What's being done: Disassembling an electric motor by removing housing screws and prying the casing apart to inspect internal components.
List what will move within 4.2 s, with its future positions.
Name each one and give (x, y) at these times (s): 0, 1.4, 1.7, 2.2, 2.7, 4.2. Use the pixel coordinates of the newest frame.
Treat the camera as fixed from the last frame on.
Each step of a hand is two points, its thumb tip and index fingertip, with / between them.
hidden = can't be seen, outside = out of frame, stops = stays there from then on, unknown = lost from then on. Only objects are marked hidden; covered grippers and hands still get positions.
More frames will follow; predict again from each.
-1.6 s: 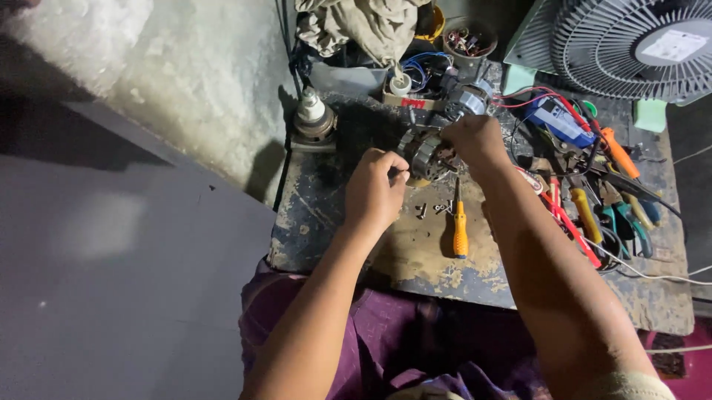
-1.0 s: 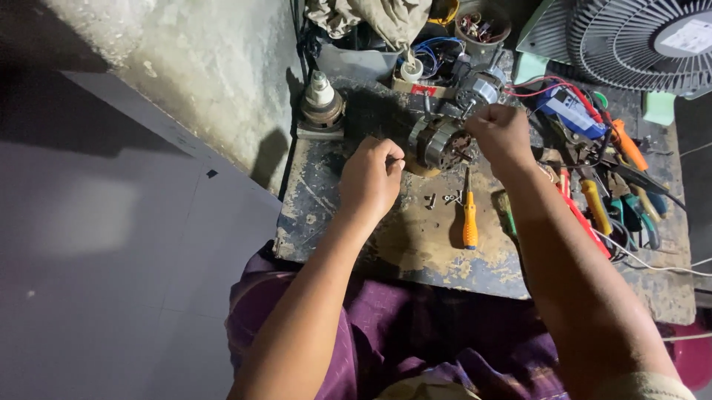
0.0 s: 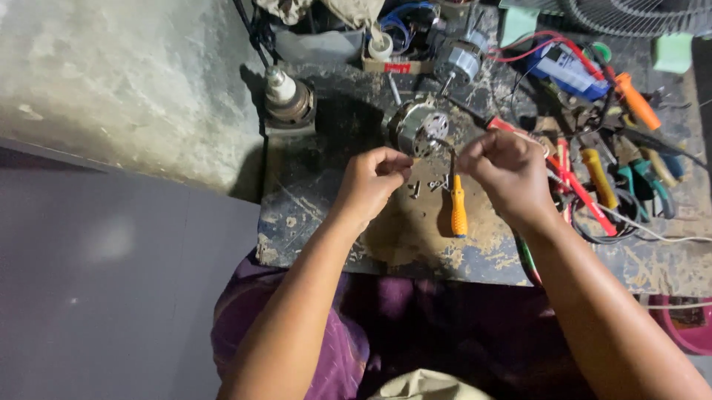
small metal housing screw: hidden (421, 188) (422, 188) (426, 187) (429, 189) (438, 187)
left hand: (413, 174)/(414, 163) (415, 193)/(411, 182) (418, 188)/(415, 181) (422, 189)/(418, 181) (425, 188)/(420, 190) (419, 193)/(422, 182)
right hand: (459, 157)/(458, 156) (435, 189)/(428, 184) (435, 190)/(428, 186) (439, 195)/(437, 184) (439, 192)/(439, 184) (439, 185)/(441, 173)

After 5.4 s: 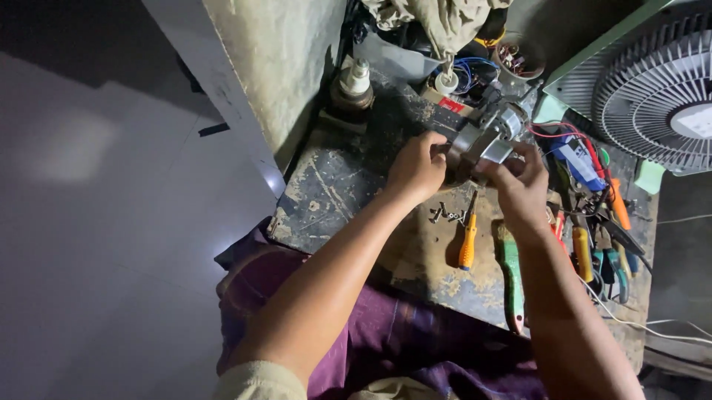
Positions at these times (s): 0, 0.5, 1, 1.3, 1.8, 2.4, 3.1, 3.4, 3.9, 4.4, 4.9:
American flag handle screwdriver: (530, 192) (530, 192) (530, 192) (530, 192) (530, 192) (531, 188) (566, 191) (561, 187) (558, 191) stops
left hand: (442, 155)/(444, 141) (442, 164)/(440, 146) (436, 164)/(446, 154) stops
right hand: (475, 162)/(501, 144) (472, 155)/(489, 148) (477, 243)/(483, 242) (456, 248)/(476, 257) (463, 245)/(480, 262) (539, 218)/(555, 204) (600, 207)/(614, 195) (594, 205)/(607, 191) (593, 208)/(595, 195) (564, 209)/(585, 193) (581, 199)/(593, 185)

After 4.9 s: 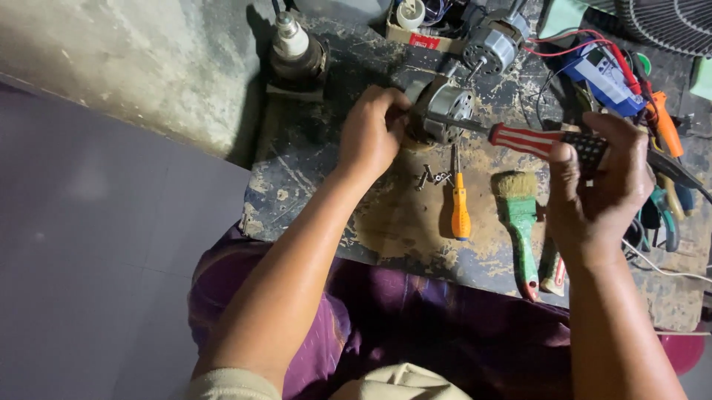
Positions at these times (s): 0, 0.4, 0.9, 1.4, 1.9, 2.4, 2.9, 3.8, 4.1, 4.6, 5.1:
American flag handle screwdriver: (527, 141) (530, 143) (519, 150) (504, 148) (514, 147) (528, 148) (526, 149) (531, 144) (528, 147) (527, 153) (523, 154)
left hand: (400, 119)/(406, 106) (401, 119)/(410, 110) (407, 110)/(406, 117) (414, 104)/(416, 110) (409, 107)/(412, 115) (401, 109)/(405, 114) (404, 106)/(405, 115) (406, 114)/(407, 118) (408, 108)/(404, 118) stops
right hand: (563, 148)/(586, 122) (571, 143)/(578, 131) (547, 178)/(565, 136) (524, 160)/(555, 130) (548, 150)/(553, 130) (578, 155)/(584, 128) (555, 173)/(592, 136) (572, 155)/(583, 132) (556, 160)/(596, 133) (555, 178)/(579, 139) (547, 178)/(582, 139)

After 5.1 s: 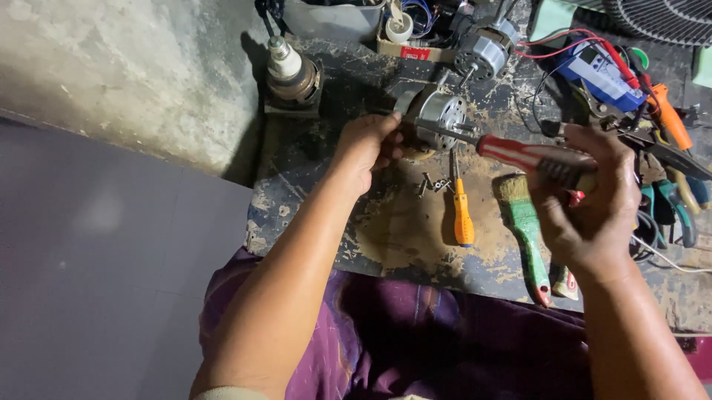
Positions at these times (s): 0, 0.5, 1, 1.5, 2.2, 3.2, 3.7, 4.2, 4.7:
American flag handle screwdriver: (514, 153) (512, 152) (513, 155) (515, 155) (554, 155) (537, 154) (556, 156) (561, 143) (533, 149)
left hand: (399, 115)/(393, 130) (399, 109)/(394, 126) (399, 108)/(397, 126) (403, 107)/(399, 123) (396, 111)/(393, 122) (390, 106)/(389, 115) stops
right hand: (540, 175)/(571, 134) (538, 178)/(576, 136) (538, 178)/(557, 145) (550, 172)/(574, 138) (540, 180)/(570, 138) (550, 173)/(564, 158) (586, 178)/(606, 161) (572, 163)/(589, 147) (538, 170)/(548, 149)

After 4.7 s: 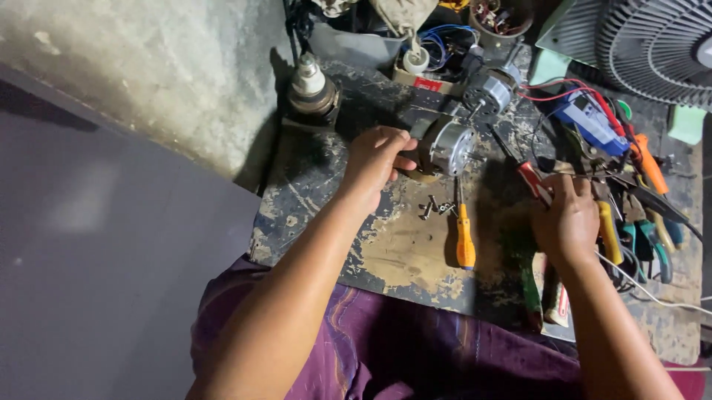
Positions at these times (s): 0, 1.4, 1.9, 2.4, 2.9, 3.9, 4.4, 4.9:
American flag handle screwdriver: (534, 182) (560, 178) stops
small metal housing screw: hidden (459, 168) (457, 186) (463, 184) (468, 193) (460, 196) (458, 196) hidden
left hand: (406, 132)/(407, 138) (412, 153)/(411, 158) (436, 190)/(440, 185) (448, 186)/(448, 188) (452, 192)/(451, 191) (456, 192)/(456, 187) (454, 193)/(454, 186) (425, 186)/(424, 178)
right hand: (536, 202)/(546, 183) (468, 166)/(467, 165) (471, 187)/(473, 188) (477, 186)/(480, 187) (481, 194)/(483, 194) (476, 188)/(461, 203) (467, 192)/(459, 207) (446, 204)/(452, 204)

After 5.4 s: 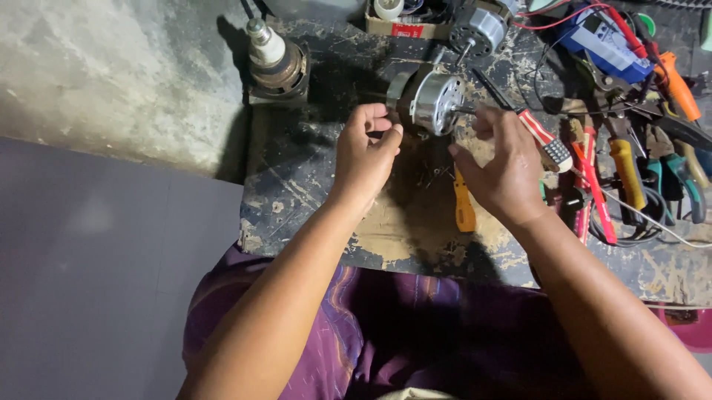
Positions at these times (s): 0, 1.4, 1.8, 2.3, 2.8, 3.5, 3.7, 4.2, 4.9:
silver electric motor with perforated end cap: (428, 101) (436, 109) (429, 101) (457, 110) (494, 104) (462, 116) (461, 117) (468, 115) (469, 115)
left hand: (398, 128)/(385, 112) (405, 114)/(398, 98) (405, 115)/(400, 98) (422, 125)/(421, 95) (448, 126)/(450, 101) (422, 146)/(421, 107) (437, 157)/(426, 103) (463, 152)/(427, 86) (460, 156)/(424, 88)
right hand: (457, 151)/(479, 116) (424, 143)/(469, 79) (430, 137)/(463, 68) (462, 144)/(490, 66) (504, 141)/(529, 55) (475, 150)/(500, 73) (468, 152)/(498, 73) (464, 150)/(505, 73) (457, 155)/(503, 67)

